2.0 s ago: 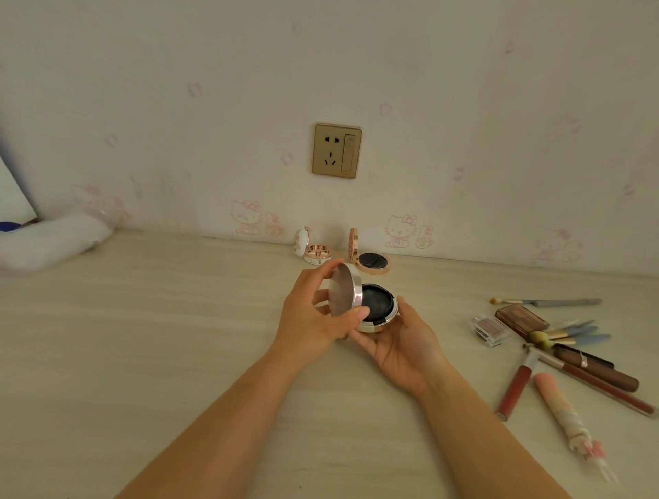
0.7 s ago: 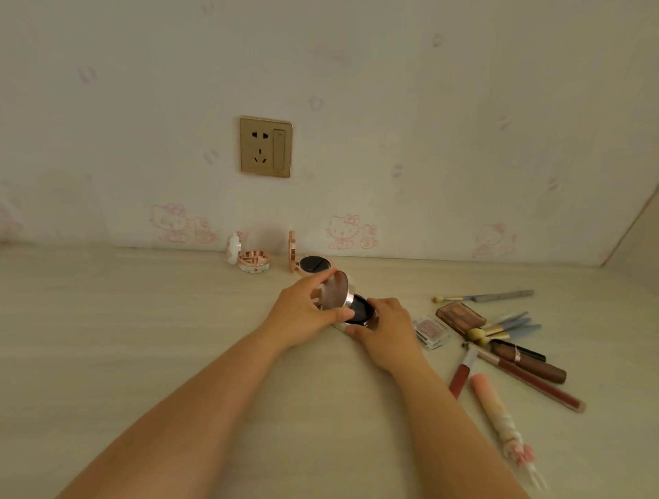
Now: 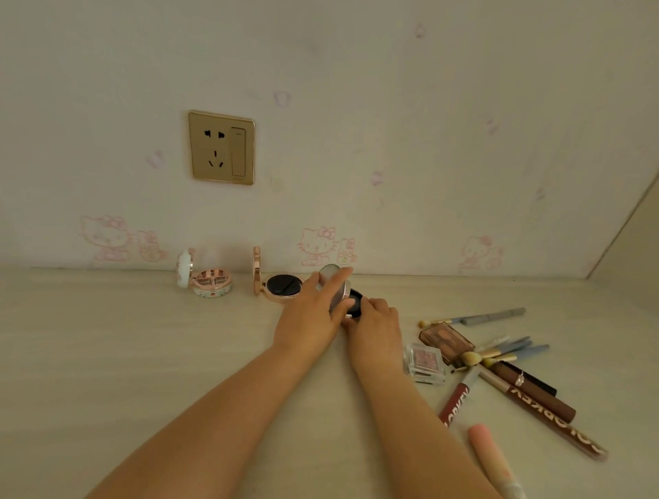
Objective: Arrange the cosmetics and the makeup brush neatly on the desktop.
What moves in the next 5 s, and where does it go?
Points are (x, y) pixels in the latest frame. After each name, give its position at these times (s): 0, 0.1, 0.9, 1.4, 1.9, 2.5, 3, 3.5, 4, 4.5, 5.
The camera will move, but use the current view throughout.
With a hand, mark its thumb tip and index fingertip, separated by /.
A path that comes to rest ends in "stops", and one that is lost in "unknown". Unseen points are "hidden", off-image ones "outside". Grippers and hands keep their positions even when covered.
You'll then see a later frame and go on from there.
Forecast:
round silver cushion compact: (343, 295) (344, 293) (343, 282) stops
clear square case of mauve eyeshadow: (425, 360) (425, 360) (425, 360) (425, 360) (425, 360) (425, 360) (420, 356) (397, 340) (249, 352) (234, 383) (236, 382)
left hand: (351, 293)/(351, 259) (353, 290)/(351, 257) (342, 274)/(329, 285) (330, 266)/(322, 274) (334, 271)/(322, 280) (317, 301)/(323, 312) (420, 360)/(415, 318) (413, 366)/(396, 313) (271, 376)/(254, 328) (250, 415)/(239, 351) (248, 415)/(240, 352)
right hand: (352, 312)/(354, 300) (355, 310)/(351, 299) (353, 311)/(359, 282) (347, 309)/(359, 282) (345, 308)/(363, 281) (370, 319)/(360, 298) (444, 374)/(441, 354) (428, 361)/(419, 333) (266, 348)/(243, 356) (240, 383)/(211, 401) (239, 388)/(220, 375)

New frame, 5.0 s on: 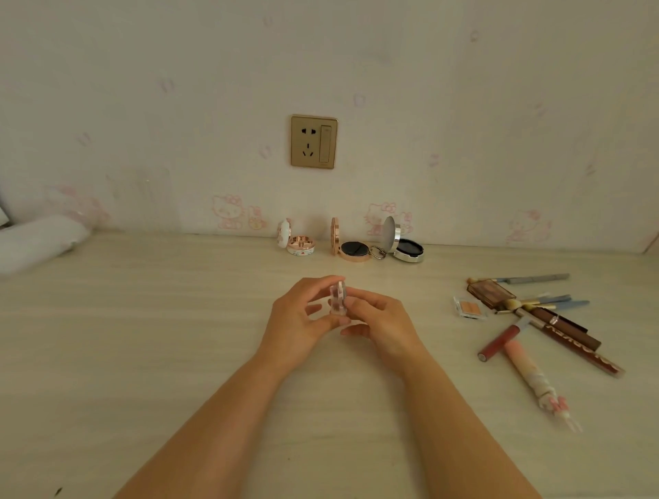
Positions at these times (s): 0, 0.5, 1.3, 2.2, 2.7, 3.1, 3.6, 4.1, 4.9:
clear square case of mauve eyeshadow: (338, 298) (340, 302) (341, 300) (303, 299) (300, 298) (300, 283) (301, 267) stops
clear square case of orange eyeshadow: (471, 308) (471, 308) (471, 308) (471, 308) (471, 308) (471, 308) (471, 308) (471, 308) (455, 314)
left hand: (348, 316)/(345, 274) (354, 316)/(349, 278) (333, 297)/(330, 270) (295, 294)/(291, 260) (286, 294)/(284, 265) (289, 288)/(281, 253) (291, 267)/(282, 239) (293, 264)/(273, 236) (439, 309)/(450, 289)
right hand: (342, 299)/(332, 289) (346, 301)/(329, 305) (348, 294)/(330, 301) (310, 304)/(311, 283) (304, 301)/(309, 280) (304, 284)/(311, 269) (306, 270)/(312, 257) (320, 267)/(325, 253) (457, 312)/(448, 298)

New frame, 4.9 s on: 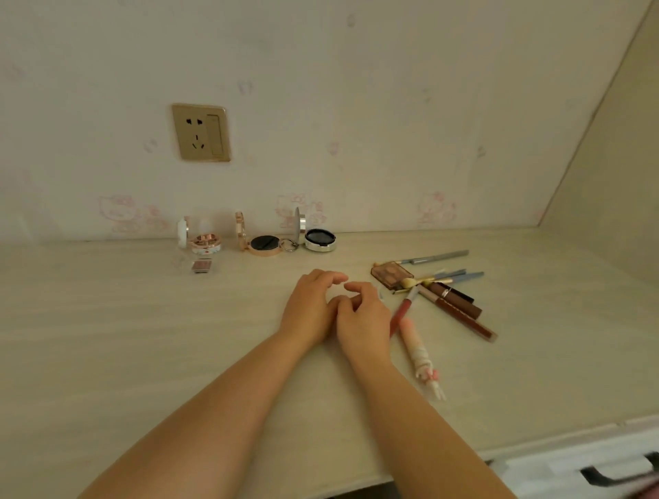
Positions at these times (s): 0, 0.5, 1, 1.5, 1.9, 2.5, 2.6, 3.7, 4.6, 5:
clear square case of orange eyeshadow: (355, 299) (357, 292) (264, 290) (217, 296) (219, 304) (223, 298) (224, 296) (253, 289) (256, 268) (254, 267)
left hand: (337, 296)/(348, 276) (358, 293)/(363, 271) (268, 301)/(255, 264) (220, 310)/(212, 272) (220, 324)/(216, 279) (212, 310)/(204, 274) (209, 307)/(202, 271) (237, 290)/(232, 270) (238, 263)/(234, 260) (241, 263)/(231, 264)
right hand: (347, 298)/(341, 284) (364, 294)/(354, 288) (266, 280)/(254, 295) (216, 296)/(205, 290) (219, 303)/(199, 299) (230, 292)/(204, 298) (230, 290)/(206, 292) (253, 294)/(259, 272) (257, 269)/(263, 253) (258, 269)/(266, 249)

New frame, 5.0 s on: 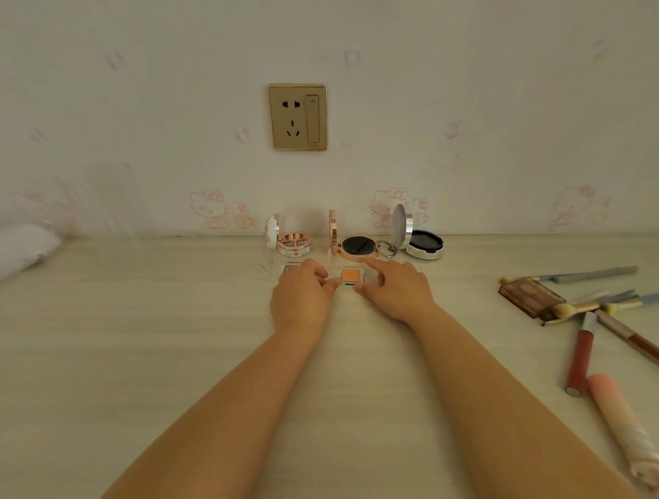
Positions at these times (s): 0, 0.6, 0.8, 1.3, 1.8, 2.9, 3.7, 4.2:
brown eyeshadow palette: (532, 297) (532, 297) (532, 297) (535, 294) (484, 318) (363, 327) (354, 327) (352, 327)
left hand: (337, 271)/(326, 271) (474, 318)/(467, 326) (504, 313)/(501, 316) (552, 306)/(505, 277) (494, 335)/(463, 304) (377, 363)/(358, 297) (369, 363)/(355, 289) (369, 364)/(355, 290)
right hand: (356, 279)/(362, 254) (487, 323)/(476, 314) (518, 326)/(507, 317) (558, 325)/(547, 308) (529, 325)/(516, 325) (363, 312)/(343, 310) (358, 333)/(340, 318) (357, 332)/(340, 307)

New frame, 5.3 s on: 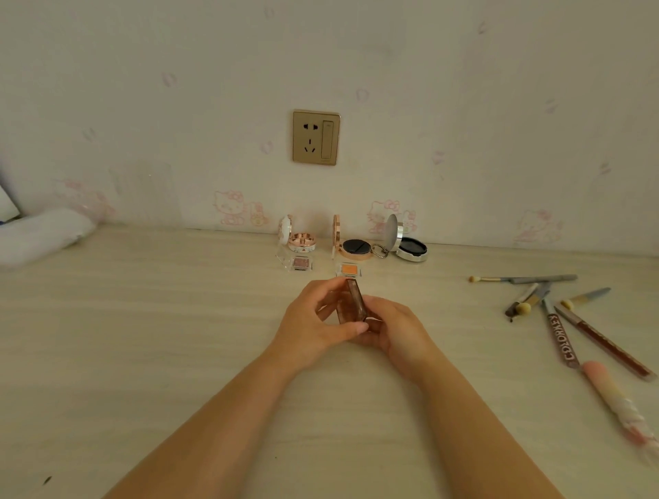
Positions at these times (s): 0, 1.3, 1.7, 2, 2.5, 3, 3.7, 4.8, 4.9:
brown eyeshadow palette: (351, 302) (351, 312) (354, 305) (355, 303) (385, 317) (393, 316) (398, 281) (398, 274) (398, 274)
left hand: (364, 326)/(351, 277) (367, 334)/(356, 281) (355, 317)/(338, 273) (357, 308)/(342, 265) (364, 327)/(360, 289) (381, 323)/(364, 284) (390, 286)/(376, 280) (421, 312)/(416, 317) (444, 320)/(439, 325)
right hand: (361, 298)/(339, 301) (366, 309)/(336, 319) (371, 303)/(354, 285) (361, 308)/(361, 278) (395, 334)/(396, 296) (403, 329)/(407, 296) (406, 289)/(410, 268) (445, 308)/(439, 304) (469, 319)/(459, 317)

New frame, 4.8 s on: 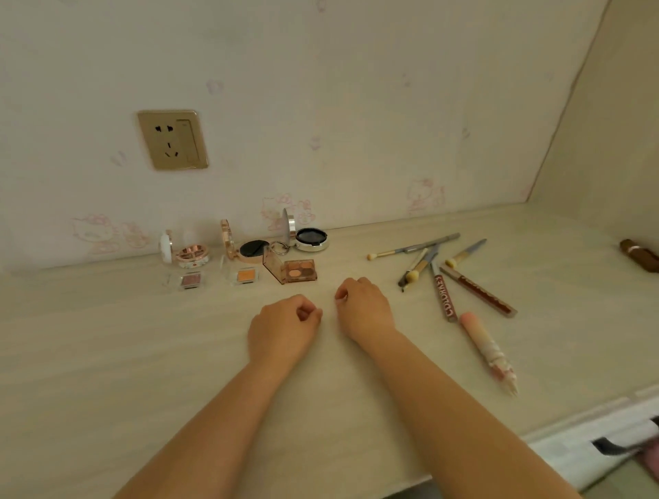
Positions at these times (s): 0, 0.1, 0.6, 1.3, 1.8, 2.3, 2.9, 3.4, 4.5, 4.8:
red Colorkey lip gloss with silver cap: (443, 292) (443, 292) (443, 292) (439, 285) (347, 300) (212, 338) (218, 334) (215, 326) (201, 331) (203, 325)
left hand: (317, 304)/(314, 310) (338, 307)/(336, 313) (442, 292)/(426, 302) (442, 299)/(423, 308) (340, 315)/(328, 304) (202, 352)/(191, 347) (196, 346)/(180, 343) (164, 329)/(166, 348) (136, 333)/(139, 336) (137, 333)/(141, 334)
right hand: (342, 293)/(338, 291) (363, 300)/(356, 299) (457, 299)/(460, 291) (453, 274)/(454, 283) (368, 265)/(368, 292) (244, 296)/(242, 327) (258, 299)/(243, 319) (257, 306)/(243, 314) (248, 325)/(235, 322) (249, 318)/(245, 305)

